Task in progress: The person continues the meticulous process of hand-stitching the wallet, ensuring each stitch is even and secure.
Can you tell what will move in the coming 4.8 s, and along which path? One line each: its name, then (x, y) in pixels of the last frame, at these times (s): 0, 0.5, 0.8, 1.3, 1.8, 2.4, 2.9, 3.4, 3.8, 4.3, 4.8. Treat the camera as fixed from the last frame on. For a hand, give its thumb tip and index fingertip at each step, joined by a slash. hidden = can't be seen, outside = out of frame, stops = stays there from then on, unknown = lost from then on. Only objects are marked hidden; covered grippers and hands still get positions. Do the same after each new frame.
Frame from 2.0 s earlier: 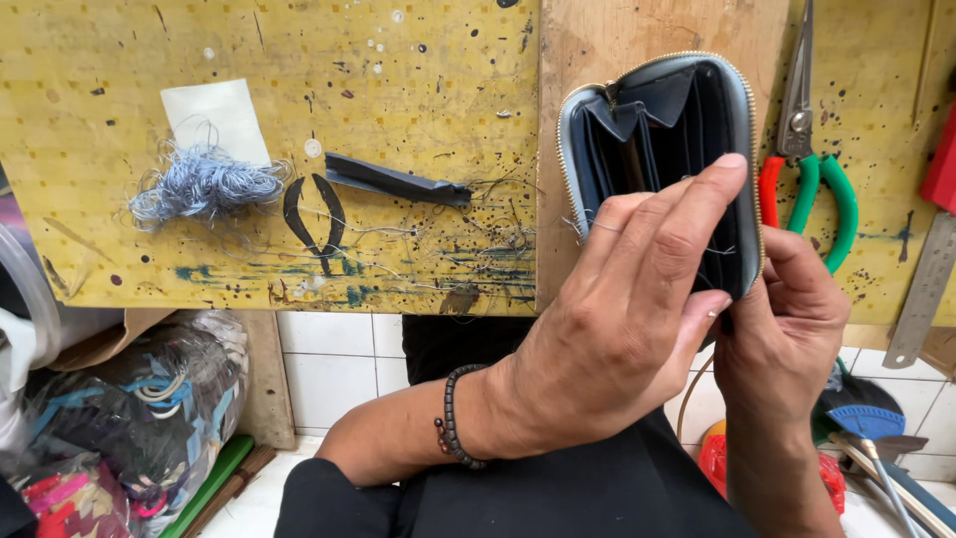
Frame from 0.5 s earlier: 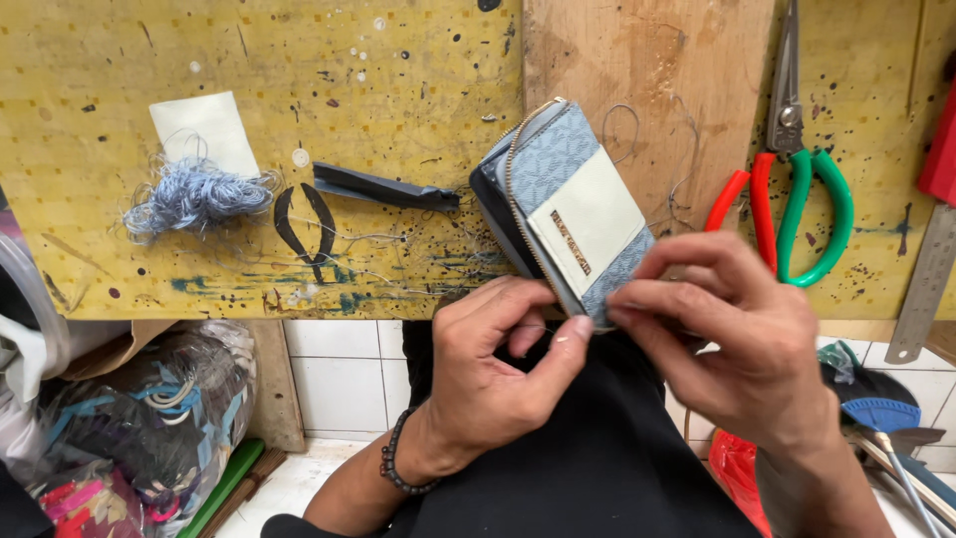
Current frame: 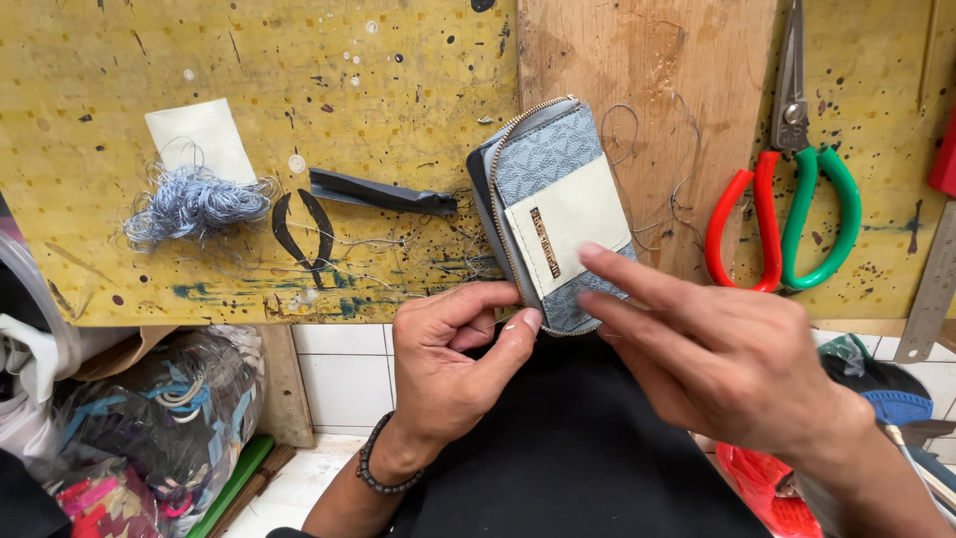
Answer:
blue and cream zip wallet: (553, 217) (556, 219) (556, 220) (556, 215) (559, 217) (544, 206) (538, 196) (538, 201) (547, 197) (539, 200) (572, 209)
sewing needle with pale thread: (672, 202) (663, 255) (646, 219) (695, 201) (702, 226) (669, 234) (649, 239) (653, 234) (655, 235) (663, 229) (712, 205)
small wooden-handled awl: hidden hidden hidden hidden hidden hidden hidden (561, 329) (563, 325) (601, 319) (669, 281)
left hand: (536, 322)/(527, 316) (529, 322)/(514, 334) (414, 294)/(426, 320) (526, 311)/(522, 302) (525, 308)/(519, 308) (483, 256)/(483, 250) (468, 230)/(480, 232) (477, 203)/(480, 186) (491, 168)/(497, 181) (500, 274)/(502, 267) (582, 305)/(592, 303)
right hand: (612, 332)/(587, 306) (823, 380)/(783, 361) (849, 282)/(827, 303) (591, 305)/(595, 300) (577, 331)/(579, 325) (520, 326)/(523, 307) (511, 335)/(502, 292) (515, 334)/(505, 297) (514, 332)/(504, 284) (556, 310)/(548, 300) (620, 283)/(632, 288)

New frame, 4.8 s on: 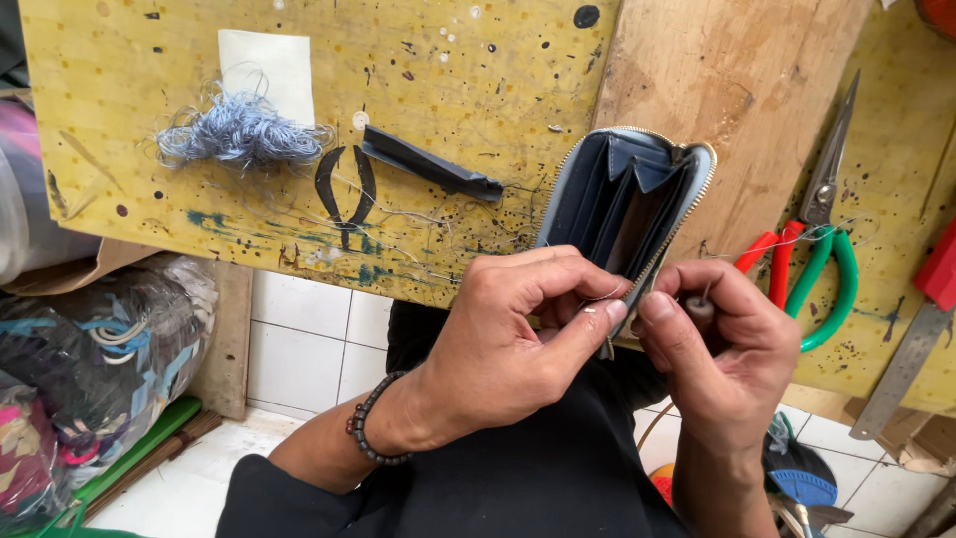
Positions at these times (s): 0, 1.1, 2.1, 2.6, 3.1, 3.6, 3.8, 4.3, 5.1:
sewing needle with pale thread: (754, 250) (795, 237) (787, 238) (785, 235) (783, 237) (783, 241) stops
small wooden-handled awl: (698, 311) (710, 270) (667, 269) (648, 266) (657, 263) (657, 265) stops
left hand: (624, 313)/(633, 313) (645, 264)/(642, 263) (595, 218)/(605, 211) (574, 197)/(570, 193) (568, 263)/(554, 252) (564, 263)/(548, 249) (563, 249)/(556, 255) (562, 265)/(553, 263) (562, 241)/(557, 238)
right hand: (652, 303)/(659, 311) (670, 261)/(668, 283) (611, 253)/(628, 278) (585, 249)/(609, 268) (594, 240)/(617, 268) stops

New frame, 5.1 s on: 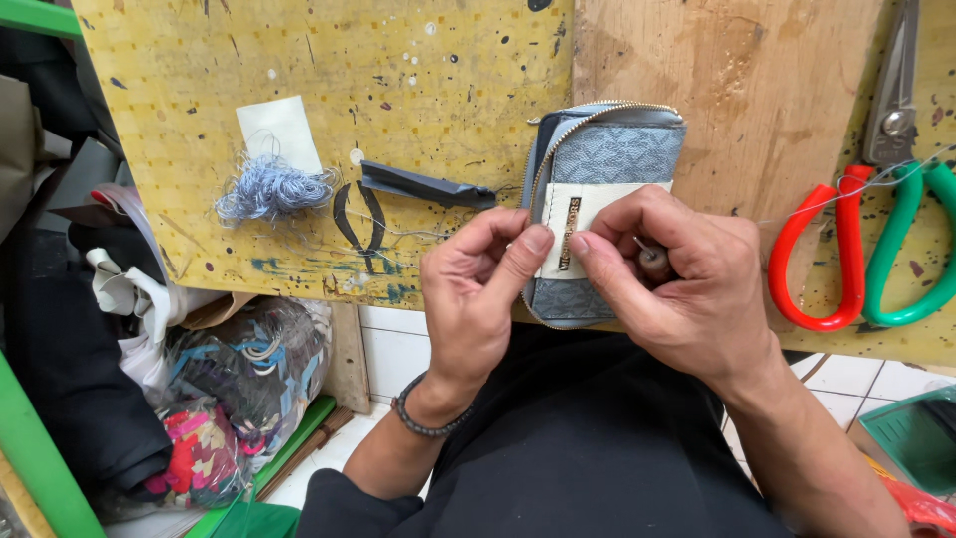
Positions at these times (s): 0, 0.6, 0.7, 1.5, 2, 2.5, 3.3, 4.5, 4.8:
blue and cream zip wallet: (600, 212) (605, 213) (613, 205) (611, 202) (614, 201) (619, 201) (608, 211) (617, 211) (616, 201)
sewing needle with pale thread: (799, 212) (787, 218) (798, 210) (782, 220) (796, 214) (802, 216) (793, 235) (797, 226) (784, 215)
small wooden-handled awl: (653, 260) (651, 271) (682, 256) (667, 260) (665, 260) (667, 259) (670, 290) (653, 324) (649, 332)
left hand: (545, 244)/(545, 241) (541, 215)/(554, 229) (555, 215)/(565, 228) (561, 264)/(553, 265) (546, 260)/(549, 262) (566, 229)/(556, 203) (555, 229)/(560, 221) (518, 207)/(546, 192) (515, 196)/(545, 184)
right hand: (581, 244)/(605, 266) (592, 247)/(612, 268) (617, 242)/(632, 245) (609, 241)/(612, 238) (608, 242)/(609, 237) (610, 243)/(611, 238) (604, 259)/(610, 256) (587, 321)/(582, 300) (593, 306)/(594, 287)

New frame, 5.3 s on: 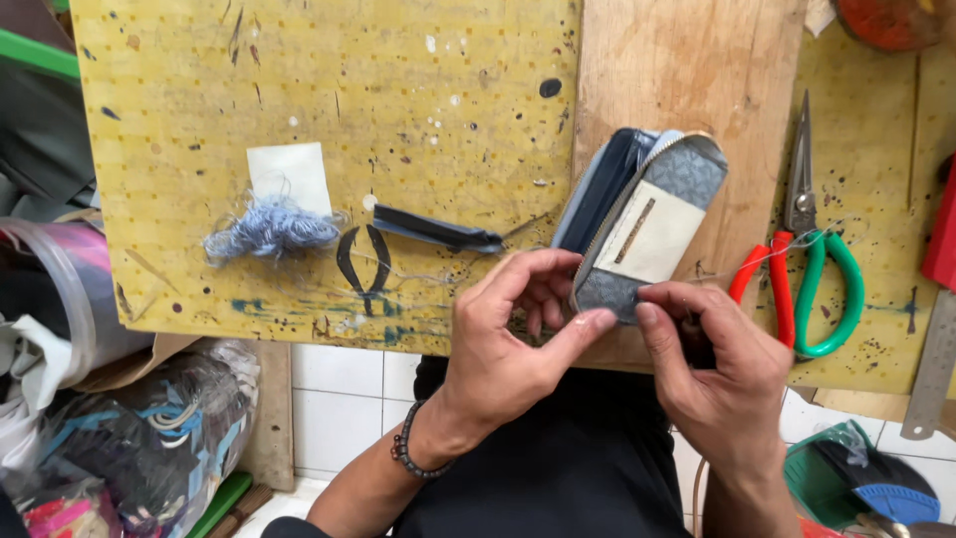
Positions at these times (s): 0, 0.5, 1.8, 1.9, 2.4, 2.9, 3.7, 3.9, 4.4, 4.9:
blue and cream zip wallet: (639, 224) (656, 228) (669, 234) (672, 242) (666, 251) (656, 250) (625, 262) stops
sewing needle with pale thread: (747, 265) (760, 271) (762, 260) (767, 259) (766, 252) (761, 250) (716, 251) (718, 255) (719, 259) (708, 287)
small wooden-handled awl: (695, 338) (729, 344) (746, 351) (755, 351) hidden hidden hidden (707, 394) hidden hidden
left hand: (612, 324)/(583, 270) (595, 300)/(594, 269) (674, 360)/(676, 311) (667, 377)/(644, 341) (650, 411)/(662, 410) (620, 367)/(653, 363) (631, 371)/(604, 326) (610, 336)/(592, 327) (615, 336)/(594, 347) (606, 332)/(588, 354)
right hand: (648, 315)/(649, 307) (698, 341)/(711, 287) (688, 336)/(695, 339) (697, 344)/(695, 343) (718, 344)/(729, 364) (706, 348)/(706, 346) (681, 364)/(677, 357) (662, 379)/(665, 386) (645, 391)/(647, 387) (665, 369)/(646, 348)

